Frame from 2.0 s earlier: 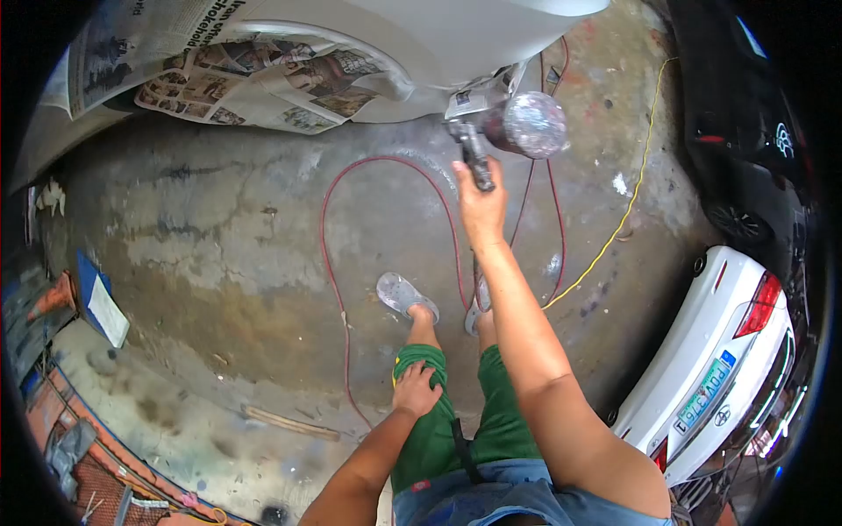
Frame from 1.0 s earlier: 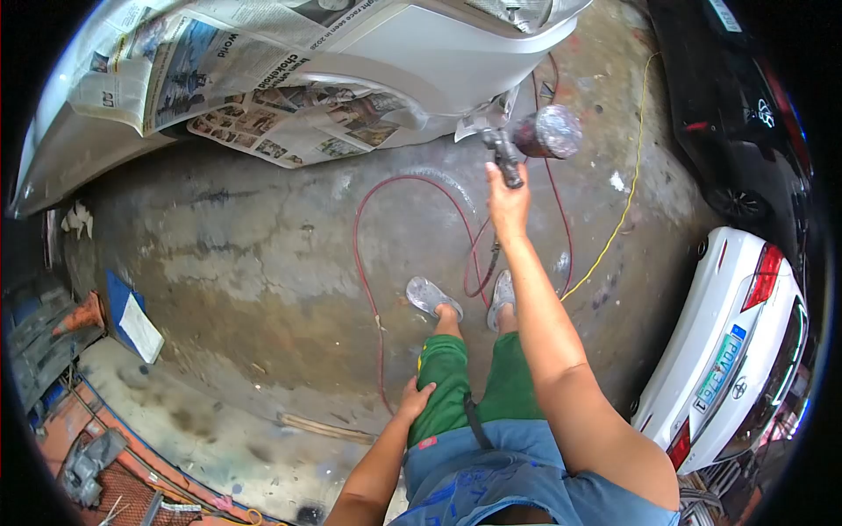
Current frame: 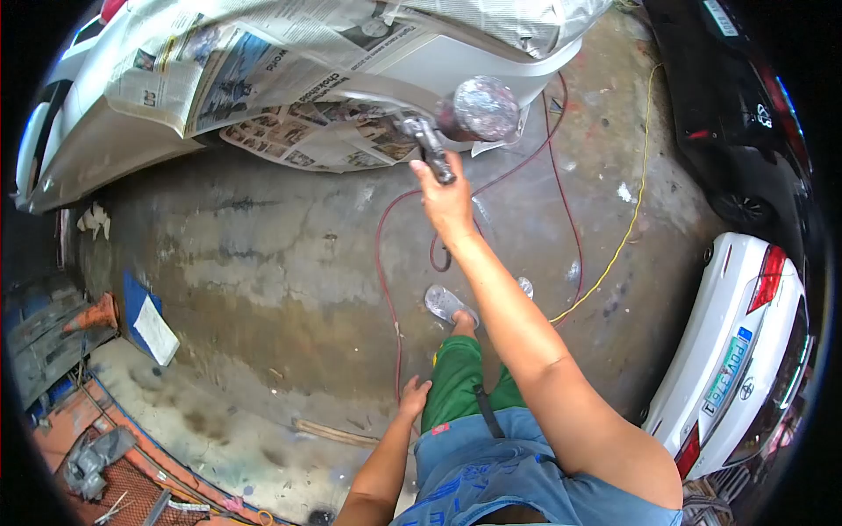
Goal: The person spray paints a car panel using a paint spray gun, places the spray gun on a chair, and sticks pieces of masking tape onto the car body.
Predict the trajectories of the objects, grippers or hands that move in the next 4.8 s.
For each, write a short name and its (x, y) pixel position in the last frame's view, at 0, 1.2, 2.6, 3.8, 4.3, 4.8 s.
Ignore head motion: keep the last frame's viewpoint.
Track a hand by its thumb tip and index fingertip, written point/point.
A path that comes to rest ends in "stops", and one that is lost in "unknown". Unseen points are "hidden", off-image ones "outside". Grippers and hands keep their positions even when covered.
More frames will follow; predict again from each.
paint spray gun: (455, 125) (554, 104) (636, 73) (616, 174) (621, 132) (668, 246)
left hand: (429, 380)/(417, 376) (433, 357)/(418, 352) (450, 337)/(431, 334) (497, 338)/(478, 327) (505, 338)/(466, 337) (509, 305)/(496, 322)
right hand: (414, 163)/(431, 159) (522, 134)/(525, 136) (615, 91)/(618, 96) (613, 202)/(608, 185) (606, 149)/(613, 144) (652, 271)/(658, 256)

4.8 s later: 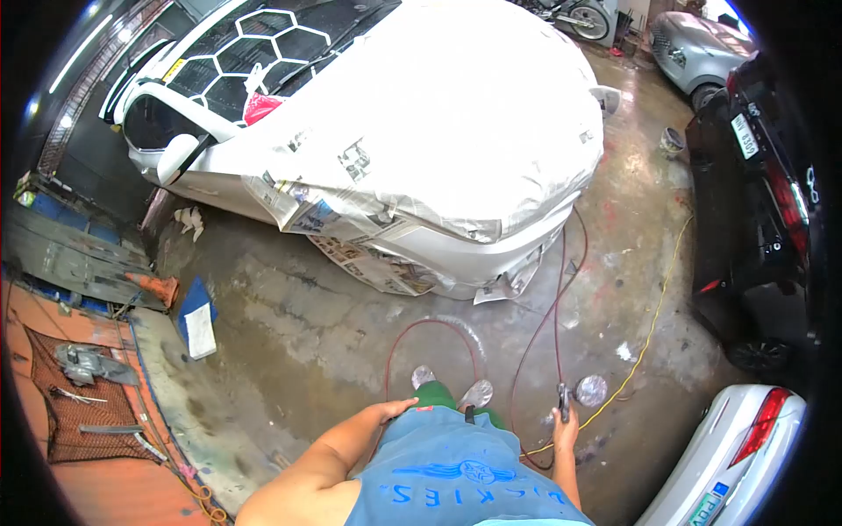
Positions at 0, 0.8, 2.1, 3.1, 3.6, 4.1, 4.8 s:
paint spray gun: (579, 393) (631, 401) (714, 324) (703, 160) (667, 99) (632, 60) (563, 13)
left hand: (421, 399)/(419, 413) (500, 323)/(497, 331) (628, 263)/(618, 269) (629, 128)/(623, 133) (609, 99)/(608, 106) (572, 46)/(571, 50) (531, 26)/(532, 31)
right hand: (554, 411)/(569, 400) (614, 417)/(616, 414) (700, 333)/(698, 335) (696, 163)/(696, 164) (664, 103)/(665, 104) (630, 63)/(630, 65) (566, 15)/(565, 16)

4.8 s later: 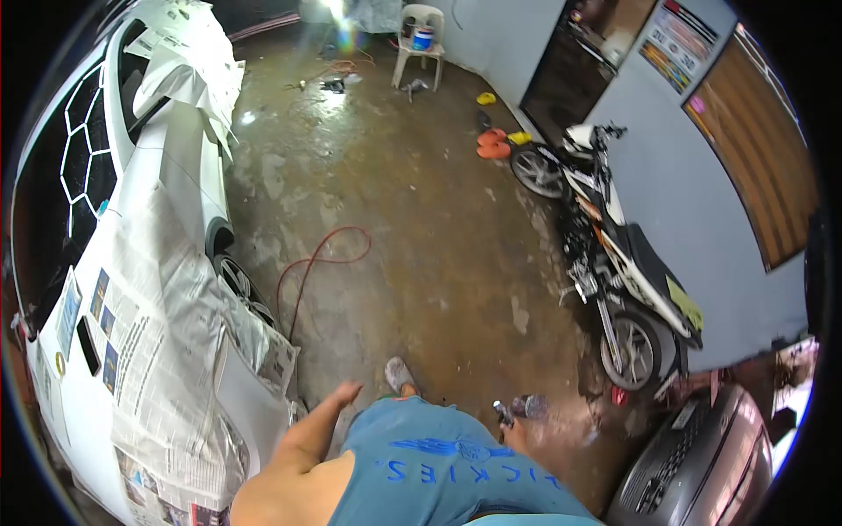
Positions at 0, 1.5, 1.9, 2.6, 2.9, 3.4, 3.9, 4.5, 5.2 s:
paint spray gun: (518, 409) hidden (464, 60) (417, 19) (408, 23) (407, 32) (406, 28) (403, 29) hidden
left hand: (368, 389)/(363, 393) outside outside (358, 52)/(360, 57) (357, 43)/(358, 47) (366, 36)/(366, 39) (360, 34)/(360, 37) (349, 40)/(350, 45) (311, 26)/(310, 30)
right hand: (500, 426)/(507, 418) (463, 99)/(464, 102) (466, 79)/(465, 83) (421, 33)/(423, 34) (410, 35)/(411, 37) (411, 44)/(411, 46) (413, 41)/(416, 41) (397, 34)/(399, 37) (348, 17)/(349, 20)

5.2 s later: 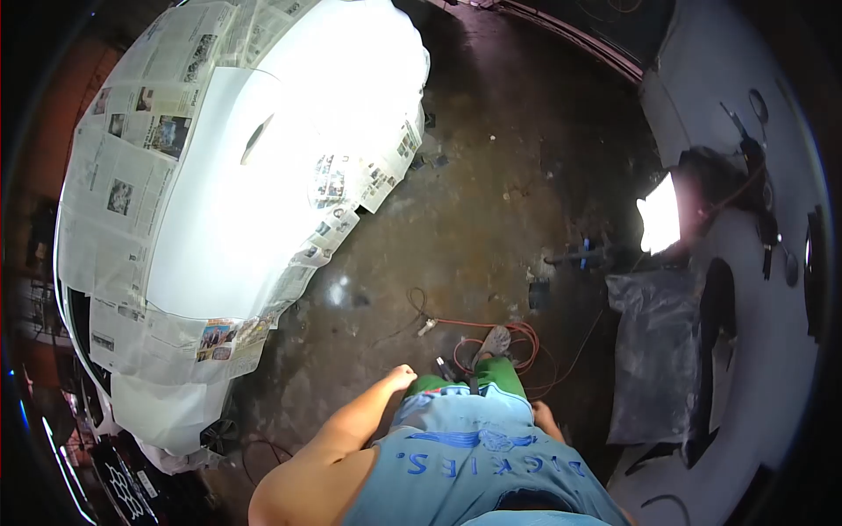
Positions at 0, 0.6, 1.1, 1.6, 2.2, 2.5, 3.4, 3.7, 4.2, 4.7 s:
left hand: (419, 375)/(413, 374) (444, 270)/(439, 277) (453, 106)/(449, 113) (483, 58)/(480, 61) (469, 21)/(467, 24) (435, 1)/(434, 4) (277, 13)/(271, 18) outside outside outside
right hand: (526, 410)/(530, 405) (520, 197)/(523, 197) (574, 180)/(572, 183) (576, 70)/(576, 75) (521, 4)/(523, 10) outside/(500, 1) outside outside outside outside

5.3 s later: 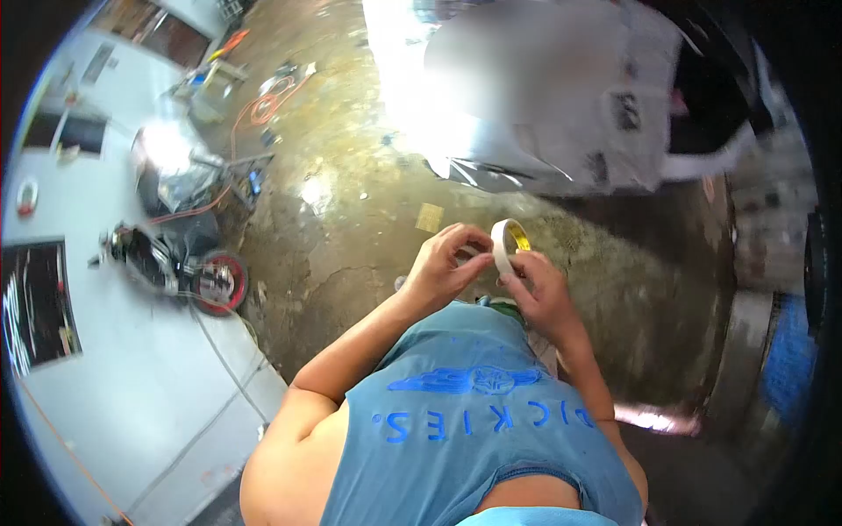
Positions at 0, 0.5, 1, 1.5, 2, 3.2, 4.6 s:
masking tape roll: (512, 249) (286, 201) (224, 98) (216, 53) (243, 3) outside outside
left hand: (486, 260)/(489, 245) (277, 217)/(278, 216) (216, 117)/(218, 117) (209, 65)/(210, 66) (234, 6)/(235, 6) outside outside
right hand: (506, 282)/(506, 265) (284, 222)/(280, 214) (218, 107)/(218, 105) (212, 55)/(216, 53) (242, 9)/(247, 9) outside outside

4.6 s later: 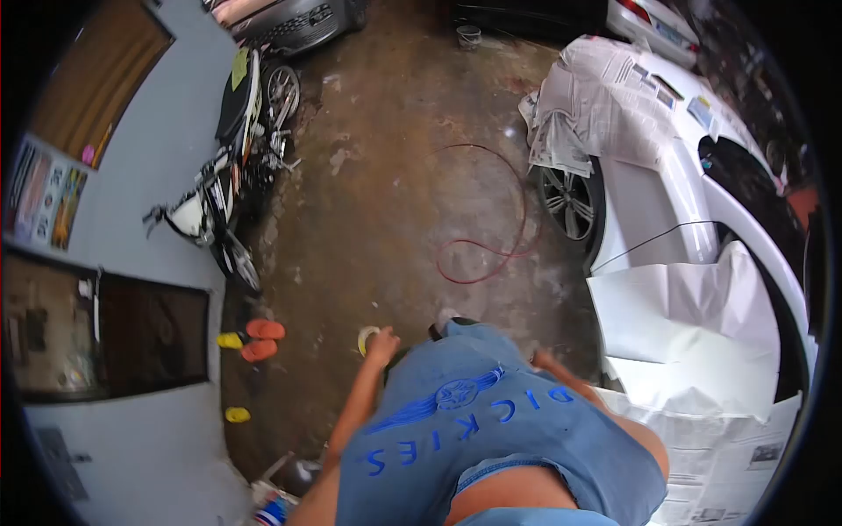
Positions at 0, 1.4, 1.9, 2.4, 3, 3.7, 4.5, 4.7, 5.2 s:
masking tape roll: (368, 341) (431, 14) outside outside outside (605, 11) (645, 38) (654, 50) (686, 76)
piece of masking tape: hidden (443, 11) outside outside outside (624, 11) (669, 51) (682, 59) (697, 76)
left hand: (401, 335)/(393, 328) (434, 12)/(439, 14) outside outside outside (554, 15)/(552, 15) (646, 43)/(646, 44) (654, 53)/(652, 55) (680, 72)/(682, 78)
right hand: (526, 361)/(529, 358) (449, 6)/(443, 10) outside outside outside (623, 10)/(623, 12) (668, 50)/(667, 51) (682, 57)/(681, 58) (696, 74)/(695, 75)

